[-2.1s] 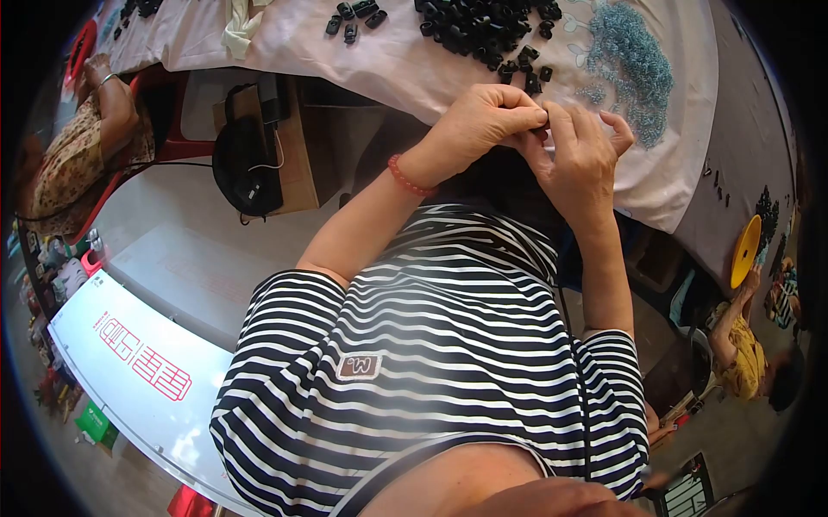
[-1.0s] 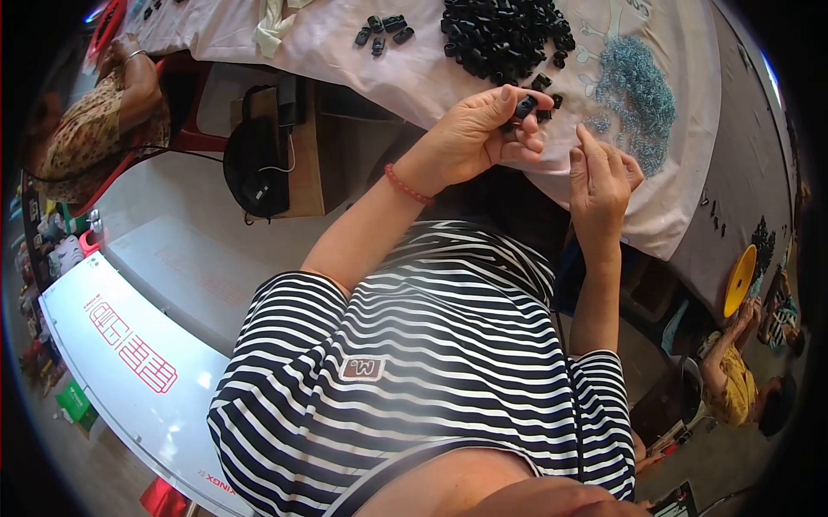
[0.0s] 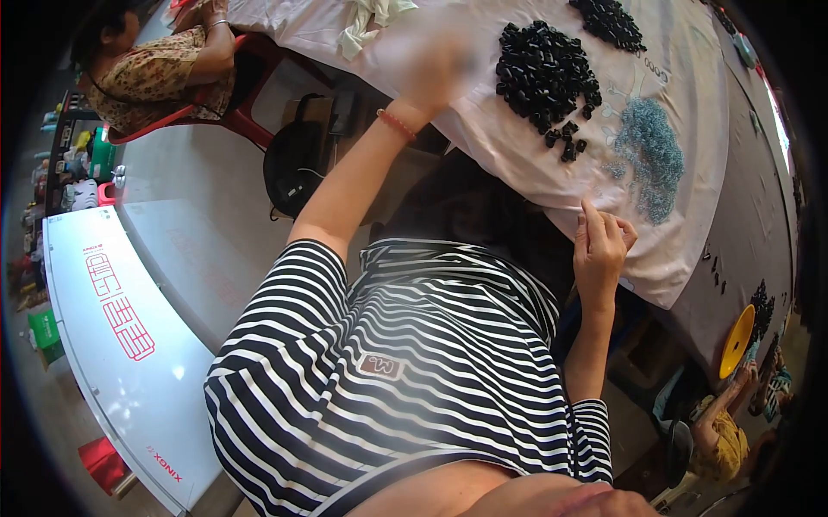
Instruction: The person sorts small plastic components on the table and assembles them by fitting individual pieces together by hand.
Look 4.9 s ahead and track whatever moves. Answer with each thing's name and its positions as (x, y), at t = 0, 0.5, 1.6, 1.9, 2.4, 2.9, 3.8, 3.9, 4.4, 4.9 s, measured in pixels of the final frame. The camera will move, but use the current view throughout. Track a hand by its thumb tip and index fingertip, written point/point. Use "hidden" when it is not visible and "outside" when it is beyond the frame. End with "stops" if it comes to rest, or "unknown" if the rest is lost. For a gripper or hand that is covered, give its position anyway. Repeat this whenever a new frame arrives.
left hand: (460, 51)/(462, 40) (485, 55)/(477, 33) (545, 52)/(529, 33) (532, 56)/(524, 40) (558, 102)/(559, 89) (559, 100)/(559, 93) (559, 112)/(562, 108) (560, 112)/(563, 109) (559, 107)/(563, 104) (556, 116)/(560, 109)
right hand: (582, 219)/(586, 200) (582, 226)/(585, 208) (578, 239)/(582, 221) (573, 240)/(577, 221) (567, 239)/(571, 221) (577, 233)/(583, 215) (596, 188)/(598, 176) stops

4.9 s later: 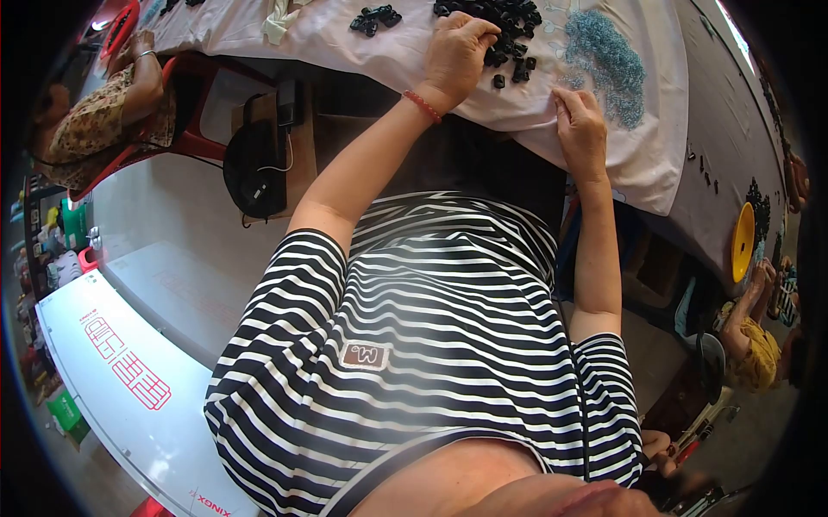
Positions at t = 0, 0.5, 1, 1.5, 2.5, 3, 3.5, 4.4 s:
small blue metal spring: hidden hidden hidden hidden (560, 118) (543, 130) (537, 134) hidden
left hand: (495, 38)/(497, 31) (498, 30)/(501, 25) (489, 55)/(486, 45) (516, 85)/(511, 79) (528, 134)/(543, 124) (521, 129)/(533, 121) (528, 138)/(535, 129) (517, 130)/(528, 129)
right hand: (560, 101)/(557, 89) (558, 103)/(556, 91) (564, 103)/(561, 87) (564, 103)/(566, 96) (566, 115)/(565, 107) (556, 134)/(553, 128) (541, 137)/(542, 125) (538, 140)/(534, 124)

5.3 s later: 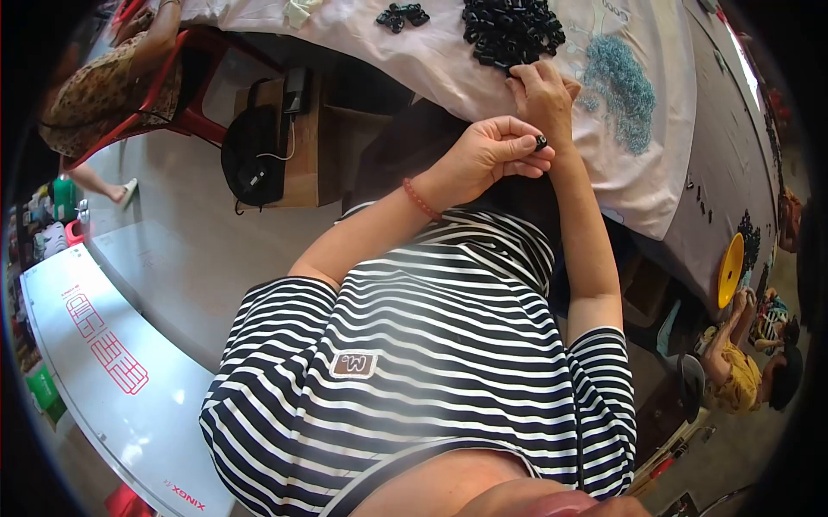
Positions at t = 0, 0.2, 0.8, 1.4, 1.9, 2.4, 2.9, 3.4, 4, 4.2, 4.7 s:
black plastic housing: (540, 142) (539, 146) (540, 151) (545, 159) (547, 169) (548, 174) (547, 172) (542, 161) (547, 159) stops
small black plastic cap: hidden hidden (533, 80) (551, 115) (551, 118) (552, 119) (552, 118) (554, 119) (572, 152) (573, 159) (563, 160)
left hand: (526, 136)/(539, 137) (526, 139)/(538, 140) (530, 144)/(540, 148) (534, 151)/(543, 156) (537, 162)/(545, 167) (539, 165)/(547, 168) (536, 164)/(547, 168) (534, 156)/(550, 162) (536, 154)/(551, 154) (542, 160)/(553, 158) (542, 161)/(551, 161)
right hand: (509, 81)/(513, 72) (510, 80)/(514, 73) (536, 87)/(537, 82) (554, 123)/(554, 114) (557, 123)/(557, 114) (557, 124)/(558, 114) (556, 122)/(558, 113) (559, 121)/(560, 114) (575, 156)/(572, 147) (575, 165)/(575, 154) (567, 163)/(566, 155)

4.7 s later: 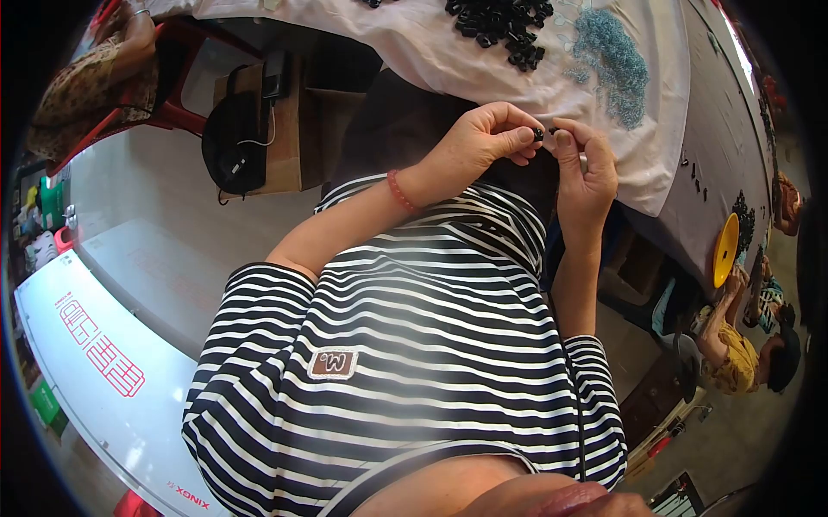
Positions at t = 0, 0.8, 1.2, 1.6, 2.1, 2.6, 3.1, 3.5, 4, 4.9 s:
black plastic housing: (538, 134) (532, 141) (534, 146) (532, 146) (530, 149) (530, 152) (531, 154) (527, 158) (531, 145) (531, 126)
small black plastic cap: (554, 131) (537, 138) (538, 145) (535, 145) hidden hidden hidden hidden hidden hidden
left hand: (532, 132)/(541, 132) (529, 141)/(533, 137) (529, 143)/(534, 143) (528, 144)/(533, 142) (522, 147)/(526, 147) (521, 142)/(529, 147) (526, 143)/(523, 160) (524, 148)/(519, 162) (525, 133)/(528, 150) (524, 116)/(522, 134)
right hand: (558, 133)/(557, 125) (544, 134)/(543, 132) (545, 140)/(542, 137) (542, 135)/(539, 132) (521, 168)/(535, 141) (522, 162)/(540, 144) (521, 159)/(537, 145) (519, 162)/(531, 153) (521, 156)/(536, 136) (525, 135)/(536, 118)

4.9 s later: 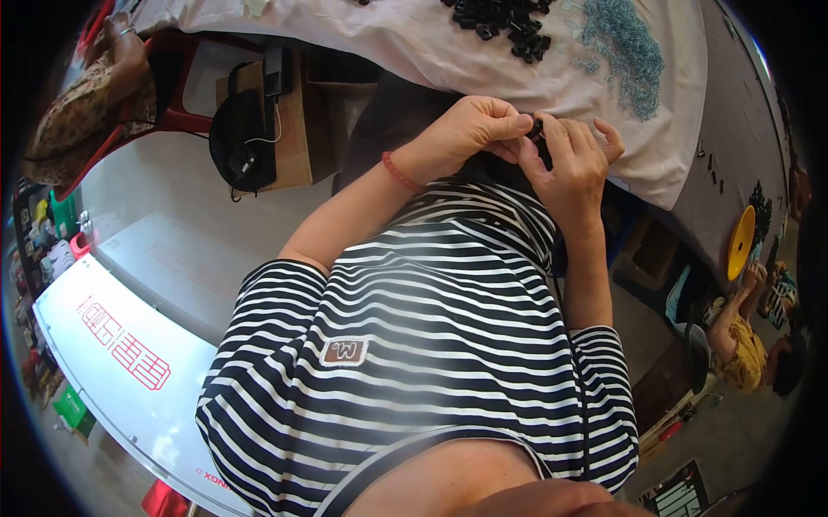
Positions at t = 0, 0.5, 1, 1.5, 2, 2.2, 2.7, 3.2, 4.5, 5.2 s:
black plastic housing: (536, 128) (534, 104) hidden hidden hidden hidden hidden hidden hidden (499, 91)
black plastic housing: hidden hidden hidden (486, 32) (486, 32) (486, 32) (486, 32) (486, 32) (481, 32) (526, 79)
left hand: (527, 118)/(526, 135) (526, 91)/(531, 107) (488, 45)/(476, 34) (495, 41)/(481, 27) (496, 42)/(479, 29) (495, 43)/(478, 29) (496, 43)/(478, 28) (495, 43)/(478, 27) (489, 42)/(477, 29) (512, 62)/(532, 73)
right hand: (529, 138)/(540, 121) (527, 118)/(539, 95) (542, 95)/(540, 82) (549, 95)/(549, 79) (572, 89)/(576, 68) (576, 91)/(579, 76) (576, 79)/(577, 64) (581, 80)/(585, 77) (578, 88)/(585, 76) (564, 80)/(570, 78)

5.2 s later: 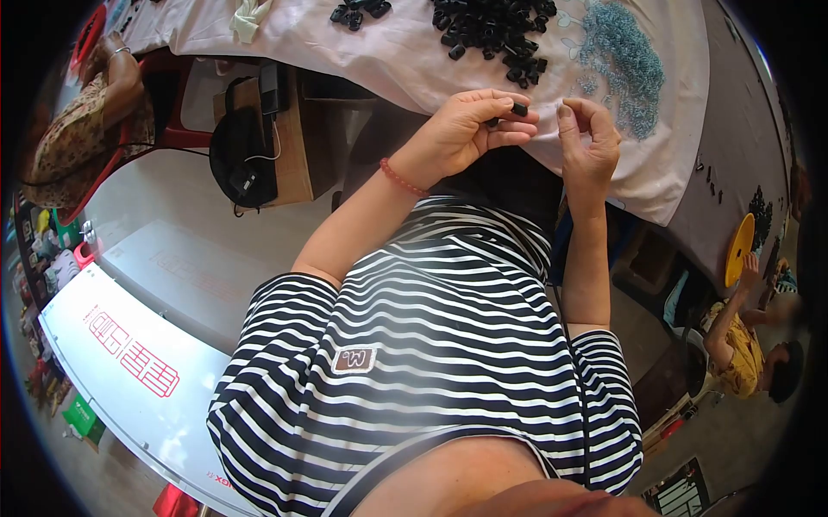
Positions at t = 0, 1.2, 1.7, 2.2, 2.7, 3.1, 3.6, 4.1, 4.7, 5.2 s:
black plastic housing: (519, 110) (519, 121) (524, 125) (526, 122) (525, 123) (524, 122) (525, 126) (523, 127) (515, 139) (531, 178)
small blue metal spring: (560, 103) (536, 114) (529, 121) hidden hidden hidden hidden hidden hidden hidden
small black plastic cap: (533, 79) (533, 79) (533, 79) (533, 79) (533, 79) (533, 79) (533, 79) (519, 86) (526, 110) (547, 206)
left hand: (505, 93)/(525, 102) (512, 106)/(524, 121) (515, 113)/(525, 121) (517, 116)/(528, 120) (517, 115)/(527, 119) (515, 117)/(524, 119) (515, 119)/(525, 123) (513, 119)/(526, 124) (501, 128)/(521, 135) (520, 172)/(529, 169)
right hand: (559, 109)/(565, 106) (542, 121)/(543, 107) (531, 126)/(528, 111) (535, 129)/(529, 105) (534, 132)/(529, 105) (529, 132)/(527, 108) (528, 94)/(528, 79) (523, 91)/(527, 83) (532, 108)/(534, 93) (560, 185)/(563, 168)

